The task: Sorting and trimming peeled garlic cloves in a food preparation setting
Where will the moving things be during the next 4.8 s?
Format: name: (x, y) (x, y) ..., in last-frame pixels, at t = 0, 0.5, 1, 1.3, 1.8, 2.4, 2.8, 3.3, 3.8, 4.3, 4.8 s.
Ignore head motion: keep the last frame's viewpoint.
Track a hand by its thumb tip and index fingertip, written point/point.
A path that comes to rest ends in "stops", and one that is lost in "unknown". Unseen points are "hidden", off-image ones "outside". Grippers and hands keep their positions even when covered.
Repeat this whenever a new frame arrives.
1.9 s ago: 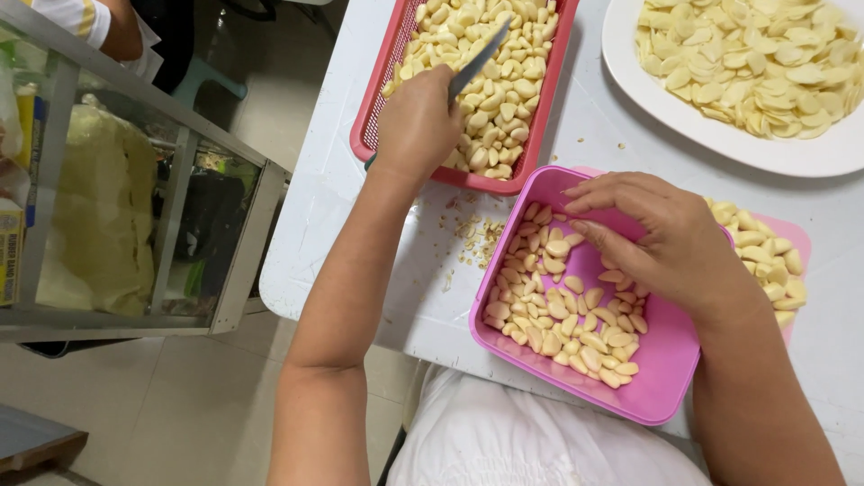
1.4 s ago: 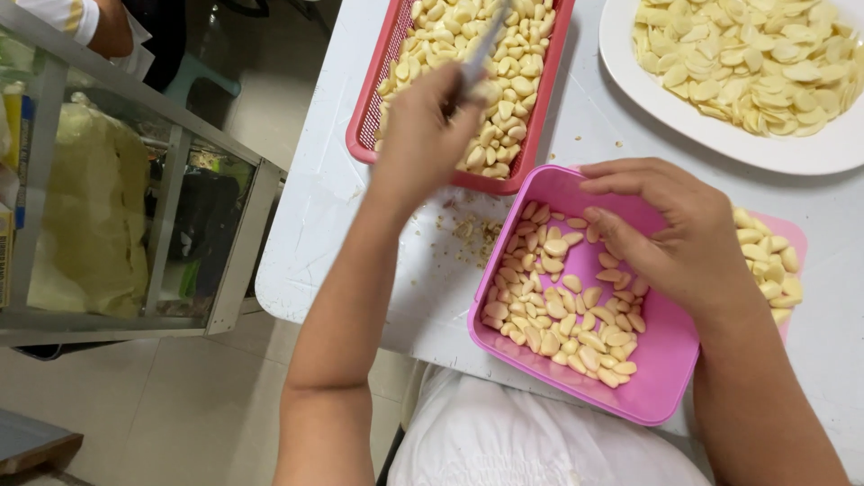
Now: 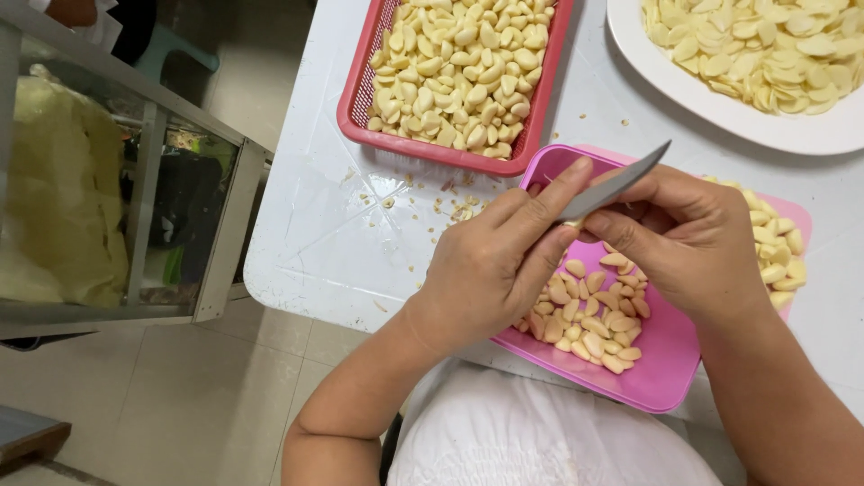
small knife with green handle: (560, 216) (474, 224) (397, 214) (410, 217) (435, 218) (433, 216) (447, 219) (480, 220) stops
square pink plastic tub: (601, 281) (601, 281) (601, 281) (601, 281) (601, 281) (601, 281) (601, 281) (613, 271) stops
peeled garlic clove: (572, 223) (537, 136) hidden hidden hidden hidden hidden hidden hidden hidden hidden
peeled garlic clove: hidden hidden hidden hidden (566, 229) (768, 248) hidden hidden hidden hidden hidden
left hand: (570, 231)/(579, 168) (484, 230)/(487, 181) (395, 230)/(402, 184) (419, 228)/(413, 174) (450, 231)/(441, 183) (451, 227)/(446, 190) (469, 242)/(464, 194) (509, 258)/(482, 195) stops
right hand: (587, 224)/(588, 200) (544, 144)/(539, 121) (536, 123)/(547, 123) (588, 243)/(574, 235) (585, 233)/(557, 223) (778, 252)/(771, 234) (780, 254)/(765, 233) (611, 331)/(542, 314) (573, 294)/(526, 289) (613, 257)/(575, 247) (578, 290)/(557, 278)

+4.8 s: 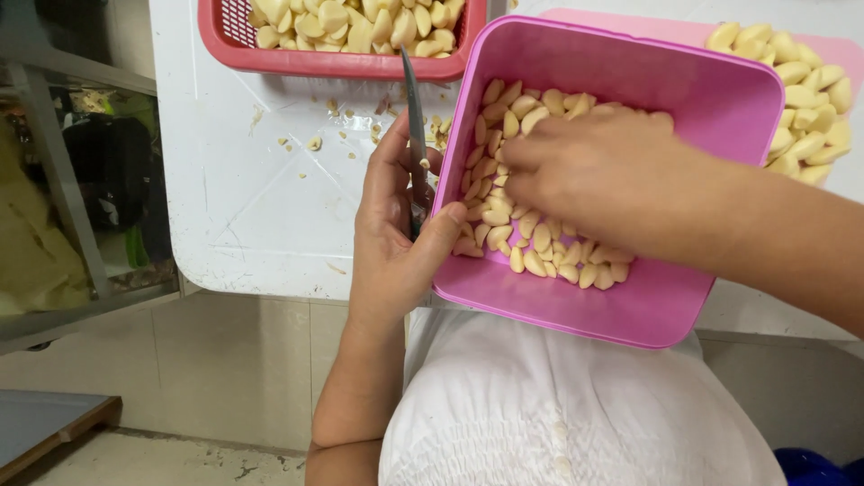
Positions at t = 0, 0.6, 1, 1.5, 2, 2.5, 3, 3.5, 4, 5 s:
small knife with green handle: (419, 157) (416, 156) (416, 158) (416, 157) (419, 159) (417, 160) (418, 158) (387, 158) (438, 184) (322, 157)
peeled garlic clove: hidden hidden hidden hidden hidden hidden hidden (531, 185) (453, 197) hidden
peeled garlic clove: hidden hidden hidden hidden hidden hidden hidden (573, 153) (521, 156) hidden
left hand: (455, 205)/(410, 116) (457, 202)/(406, 116) (455, 202)/(407, 117) (454, 202)/(408, 113) (453, 203)/(409, 115) (454, 203)/(409, 117) (455, 203)/(412, 118) (432, 196)/(375, 110) (445, 210)/(418, 139) (337, 173)/(306, 117)
right hand: (559, 213)/(533, 202) (508, 237)/(508, 221) (516, 206)/(516, 199) (574, 127)/(567, 122) (583, 176)/(553, 167) (569, 188)/(553, 189) (561, 189)/(562, 174) (545, 200)/(539, 188) (472, 209)/(468, 190) unknown

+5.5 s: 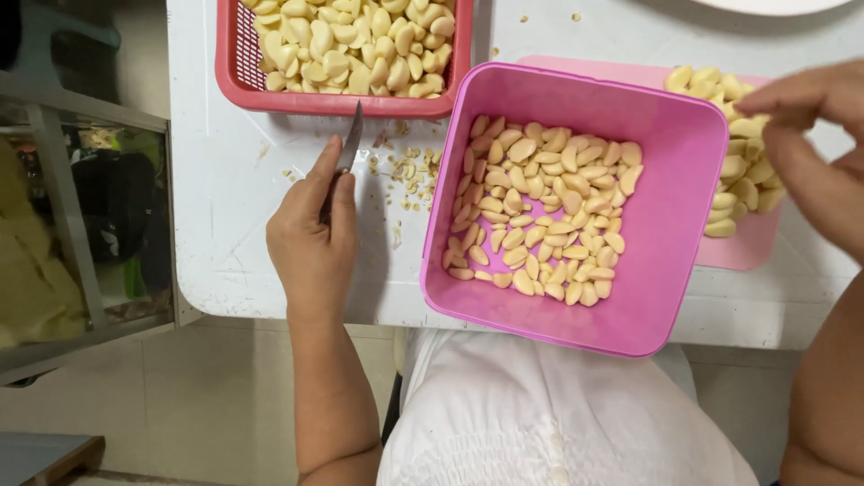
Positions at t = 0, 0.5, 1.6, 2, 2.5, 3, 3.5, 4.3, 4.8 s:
small knife with green handle: (339, 175) (332, 178) (349, 195) (348, 182) (351, 177) (347, 187) (427, 230) (441, 241) (327, 211)
square pink plastic tub: (570, 209) (570, 209) (554, 193) (546, 176) (541, 162) (539, 167) (517, 174) stops
left hand: (341, 182)/(333, 145) (355, 190)/(304, 132) (399, 225)/(376, 167) (406, 204)/(375, 155) (410, 196)/(377, 154) (388, 209)/(357, 144) (429, 247)/(400, 202) (429, 255)/(422, 210) (355, 211)/(305, 163)
right hand: (780, 121)/(749, 98) (767, 169)/(749, 140) (710, 211)/(690, 149) (688, 178)/(662, 131) (575, 178)/(579, 154) (514, 195)/(485, 150) (491, 211)/(466, 180) (453, 216)/(426, 190) (481, 186)/(458, 171)

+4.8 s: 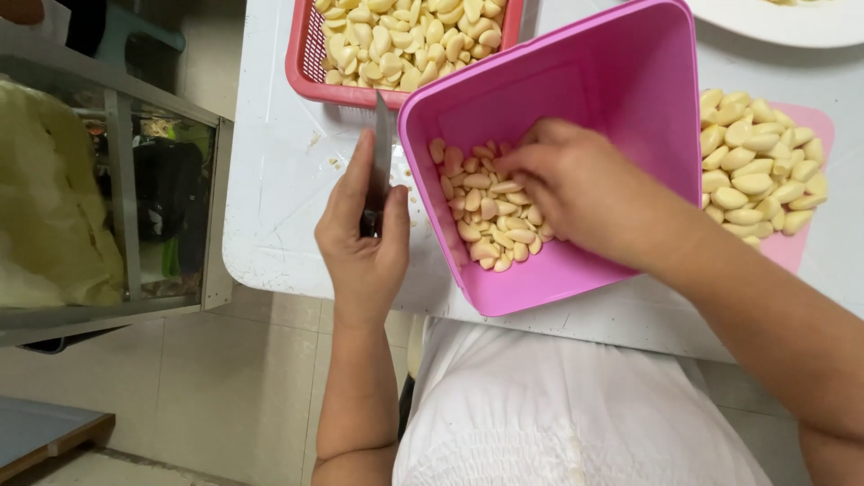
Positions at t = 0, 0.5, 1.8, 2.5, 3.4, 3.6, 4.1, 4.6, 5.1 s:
small knife with green handle: (377, 186) (403, 191) (387, 172) (365, 180) (385, 195) (385, 191) (387, 191) (316, 95) (287, 142)
square pink plastic tub: (556, 159) (556, 159) (556, 159) (556, 159) (544, 164) (540, 161) (540, 162) (593, 24) outside
peeled garlic clove: hidden (518, 178) (542, 13) hidden hidden hidden hidden hidden hidden
left hand: (400, 191)/(364, 140) (418, 217)/(383, 161) (404, 194)/(375, 145) (405, 200)/(359, 143) (438, 209)/(393, 151) (438, 208)/(395, 155) (442, 209)/(392, 151) (390, 117)/(306, 18) (321, 140)/(274, 95)
right hand: (517, 180)/(496, 166) (520, 180)/(508, 171) (573, 41)/(557, 43) (550, 249)/(536, 158) (498, 246)/(460, 208) (562, 234)/(541, 224) (662, 199)/(675, 117) (694, 119)/(705, 46) outside

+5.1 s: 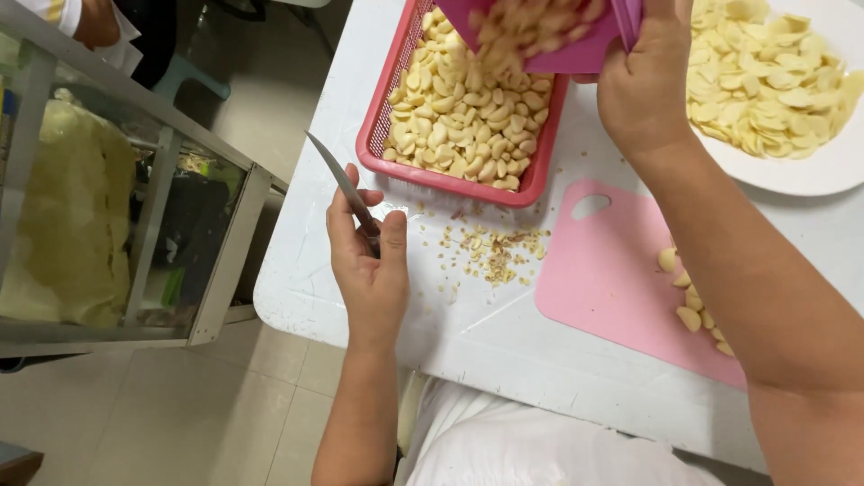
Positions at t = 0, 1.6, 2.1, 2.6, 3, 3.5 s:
small knife with green handle: (362, 212) (378, 220) (378, 218) (380, 214) (387, 214) (344, 220)
square pink plastic tub: (547, 27) (677, 7) hidden hidden hidden hidden
left hand: (394, 215)/(357, 173) (379, 207)/(373, 174) (377, 208)/(371, 177) (379, 205)/(375, 175) (386, 207)/(383, 176) (342, 215)/(332, 180)
right hand: (626, 52)/outside (679, 23)/outside unknown

